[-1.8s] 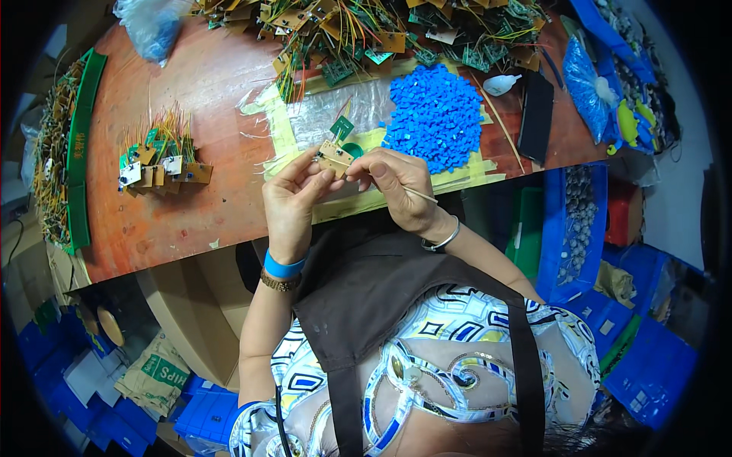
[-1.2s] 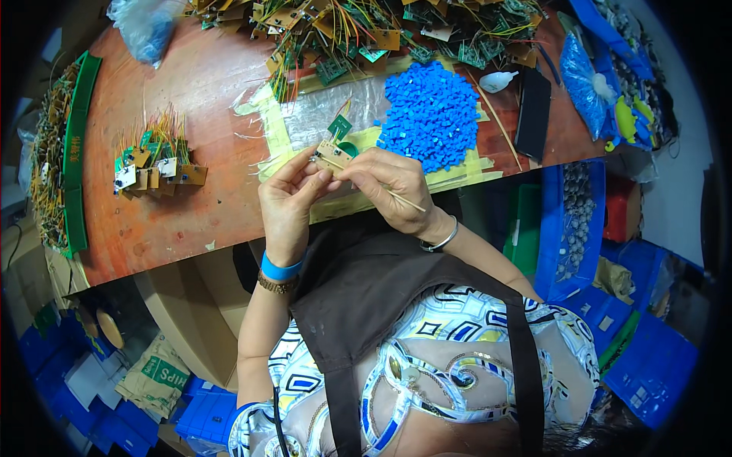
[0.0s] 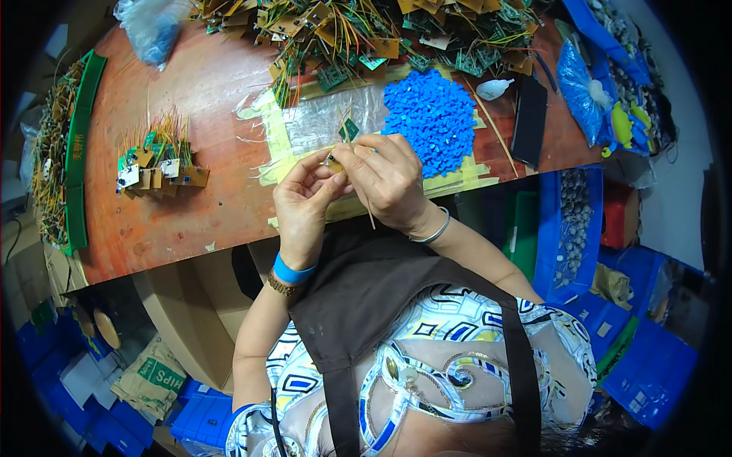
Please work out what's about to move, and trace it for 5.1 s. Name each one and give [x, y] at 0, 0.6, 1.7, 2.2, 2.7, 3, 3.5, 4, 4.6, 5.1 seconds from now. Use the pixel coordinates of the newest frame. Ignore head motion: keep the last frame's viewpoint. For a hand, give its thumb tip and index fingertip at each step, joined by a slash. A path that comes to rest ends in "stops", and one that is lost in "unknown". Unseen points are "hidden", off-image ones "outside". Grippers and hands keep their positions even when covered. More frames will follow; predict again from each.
thin wooden stick: [364, 185] [372, 180] [356, 183] [372, 172] [392, 178] [390, 188] [382, 180] [378, 184] [375, 186] [400, 119]
brown circuit board with wires: [336, 163] [341, 169] [313, 179] [164, 179] hidden hidden hidden hidden hidden hidden
brown circuit board with wires: hidden hidden hidden hidden [266, 102] [265, 162] [235, 169] [328, 162] [334, 161] [312, 153]
left hand: [342, 174]/[334, 149] [345, 178]/[339, 152] [292, 173]/[301, 166] [171, 178]/[164, 173] [282, 109]/[275, 91] [267, 162]/[261, 145] [229, 178]/[215, 159] [318, 170]/[313, 149] [325, 174]/[318, 150] [306, 164]/[297, 143]
right hand: [348, 171]/[340, 151] [351, 167]/[348, 156] [336, 174]/[328, 160] [353, 168]/[346, 154] [370, 170]/[365, 156] [364, 174]/[357, 159] [369, 171]/[364, 169] [387, 173]/[357, 180] [365, 179]/[353, 177] [392, 121]/[388, 113]

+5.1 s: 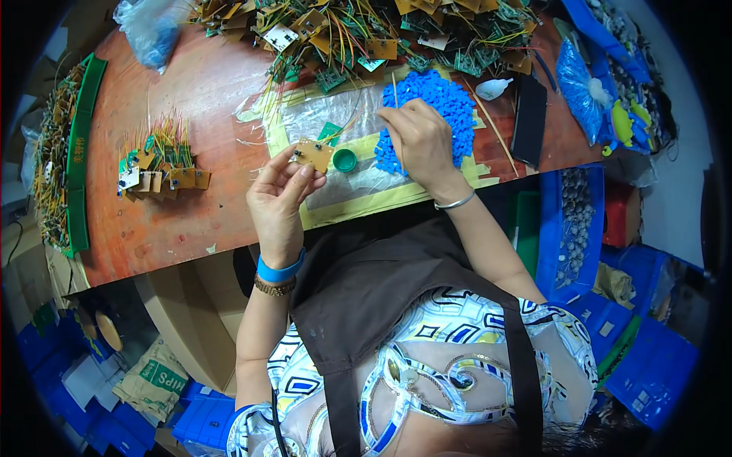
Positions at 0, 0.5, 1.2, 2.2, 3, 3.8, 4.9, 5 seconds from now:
thin wooden stick: [399, 120] [407, 137] [376, 169] [379, 167] [388, 169] [404, 181] [294, 122] [309, 110]
brown circuit board with wires: [311, 155] [327, 161] [345, 174] [233, 160] hidden hidden hidden hidden
brown circuit board with wires: hidden hidden hidden hidden [287, 40] [219, 131] [247, 146] [218, 149]
left hand: [306, 166]/[296, 145] [323, 173]/[314, 148] [344, 179]/[337, 156] [214, 169]/[215, 152] [274, 50]/[285, 31] [218, 134]/[204, 113] [235, 143]/[235, 131] [208, 150]/[207, 138]
right hand: [391, 122]/[387, 114] [381, 141]/[381, 129] [353, 168]/[352, 156] [348, 158]/[342, 144] [367, 163]/[362, 151] [387, 165]/[366, 153] [288, 138]/[288, 124] [296, 123]/[295, 112]

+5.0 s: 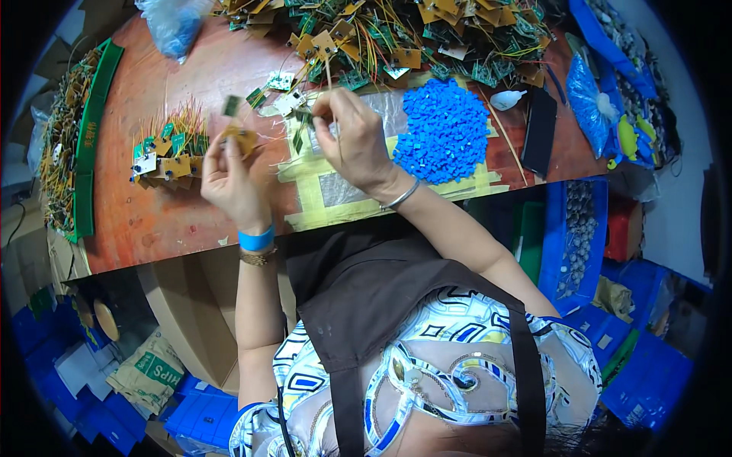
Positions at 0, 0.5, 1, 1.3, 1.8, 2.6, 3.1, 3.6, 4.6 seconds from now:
thin wooden stick: [334, 109] [417, 173] [408, 179] [405, 183] [396, 180] [420, 135] [410, 131] [417, 165] [398, 170]
brown circuit board with wires: [239, 141] [274, 151] [303, 157] [344, 159] [351, 161] [345, 159] [348, 158] [357, 159] [371, 172]
brown circuit board with wires: [307, 119] [322, 105] stops
small blue plastic cap: hidden hidden hidden hidden hidden hidden hidden [380, 151] [363, 162]
left hand: [230, 140]/[228, 129] [257, 150]/[259, 134] [290, 154]/[293, 138] [339, 166]/[332, 141] [347, 173]/[340, 144] [343, 171]/[334, 142] [347, 170]/[338, 140] [354, 170]/[345, 139] [370, 175]/[369, 148]
right hand: [320, 120]/[321, 109] [413, 156]/[378, 155] [406, 167]/[390, 171] [416, 174]/[381, 179] [401, 169]/[374, 174] [408, 140]/[407, 127] [403, 137]/[400, 124] [394, 152]/[392, 142] [377, 164]/[376, 149]

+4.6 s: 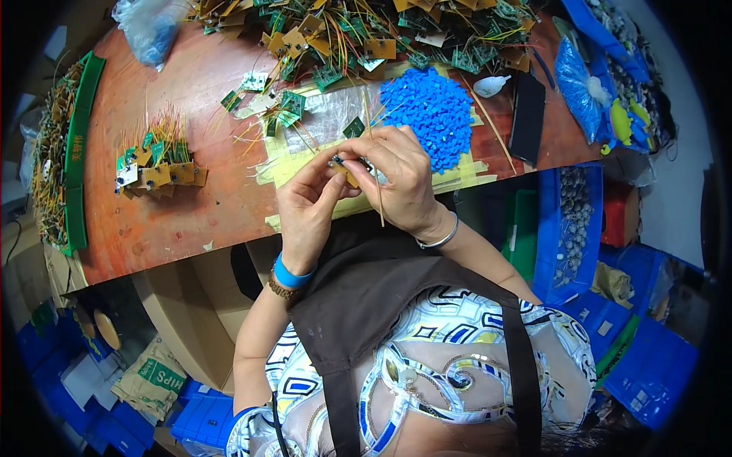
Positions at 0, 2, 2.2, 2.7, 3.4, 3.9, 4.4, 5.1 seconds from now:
thin wooden stick: [374, 167] [380, 175] [378, 175] [387, 191] [371, 180] [375, 185] [385, 122] [372, 168]
brown circuit board with wires: [254, 82] [203, 138] [218, 142] [299, 155] [313, 155] [323, 155] [323, 153] [339, 169]
left hand: [346, 173]/[345, 145] [189, 150]/[182, 128] [216, 152]/[212, 137] [289, 155]/[287, 139] unknown
right hand: [352, 162]/[349, 146] [371, 164]/[359, 161] [364, 167]/[360, 167] [388, 183]/[361, 179] [370, 170]/[348, 171] [359, 178]/[350, 173] [374, 125]/[375, 114] [353, 161]/[349, 147]

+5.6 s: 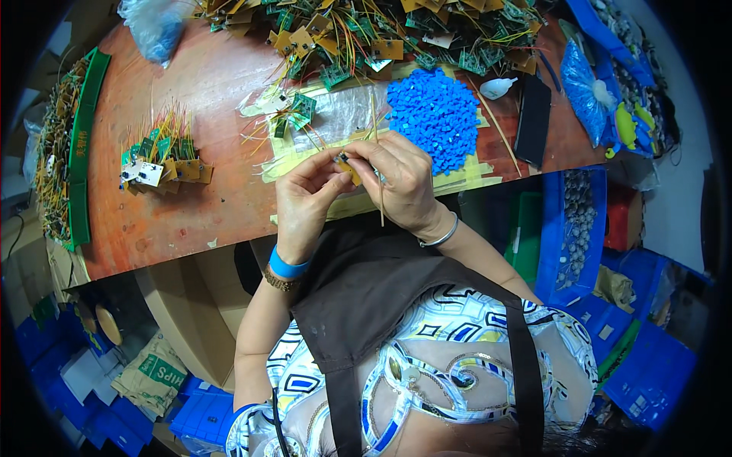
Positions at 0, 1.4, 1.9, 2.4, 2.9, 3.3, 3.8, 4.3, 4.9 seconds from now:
thin wooden stick: [379, 167] [398, 167] [390, 175] [392, 181] [374, 174] [371, 177] [413, 122] [395, 159] [375, 157]
brown circuit board with wires: [303, 106] hidden [208, 139] [288, 147] [329, 147] [334, 148] [321, 146] [333, 150] [342, 157]
left hand: [348, 173]/[346, 149] [319, 90]/[299, 89] [206, 144]/[195, 124] [279, 146]/[276, 130] [326, 158]/[317, 131] [331, 161]/[319, 132] [323, 158]/[310, 131] [333, 159]/[321, 133] [347, 166]/[339, 138]
right hand: [357, 160]/[355, 147] [368, 166]/[366, 152] [381, 161]/[365, 160] [386, 169]/[369, 172] [373, 164]/[350, 165] [360, 168]/[348, 164] [395, 122]/[392, 112] [369, 142]/[365, 128] [356, 154]/[349, 135]

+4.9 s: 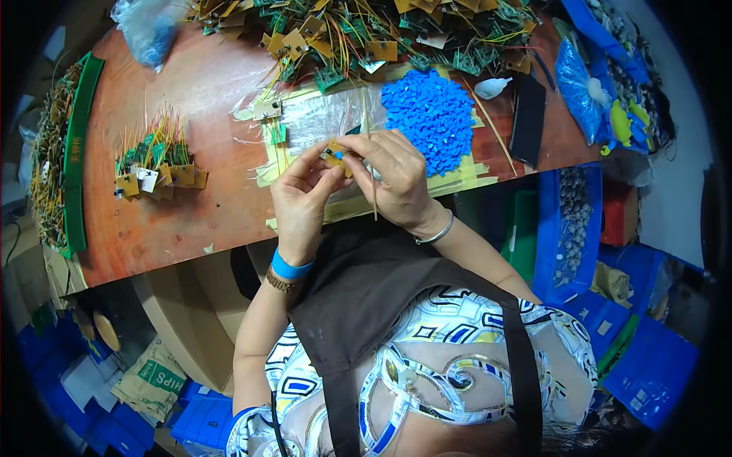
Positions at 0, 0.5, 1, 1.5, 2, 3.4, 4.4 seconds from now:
thin wooden stick: [371, 160] [368, 163] [368, 165] [386, 153] [393, 155] [395, 185] [377, 177]
brown circuit board with wires: [337, 160] [340, 164] [341, 169] [189, 157] hidden hidden hidden
brown circuit board with wires: [268, 109] [268, 109] [268, 109] [268, 109] [268, 109] [276, 149] [336, 149]
left hand: [342, 169]/[334, 141] [346, 171]/[341, 144] [332, 163]/[337, 147] [174, 164]/[177, 149] [114, 189]/[107, 187] [267, 134]/[265, 124] [330, 160]/[323, 133]
right hand: [351, 157]/[344, 139] [350, 157]/[345, 143] [347, 161]/[344, 148] [356, 156]/[352, 134] [367, 155]/[361, 138] [409, 176]/[369, 172] [365, 169]/[352, 167]

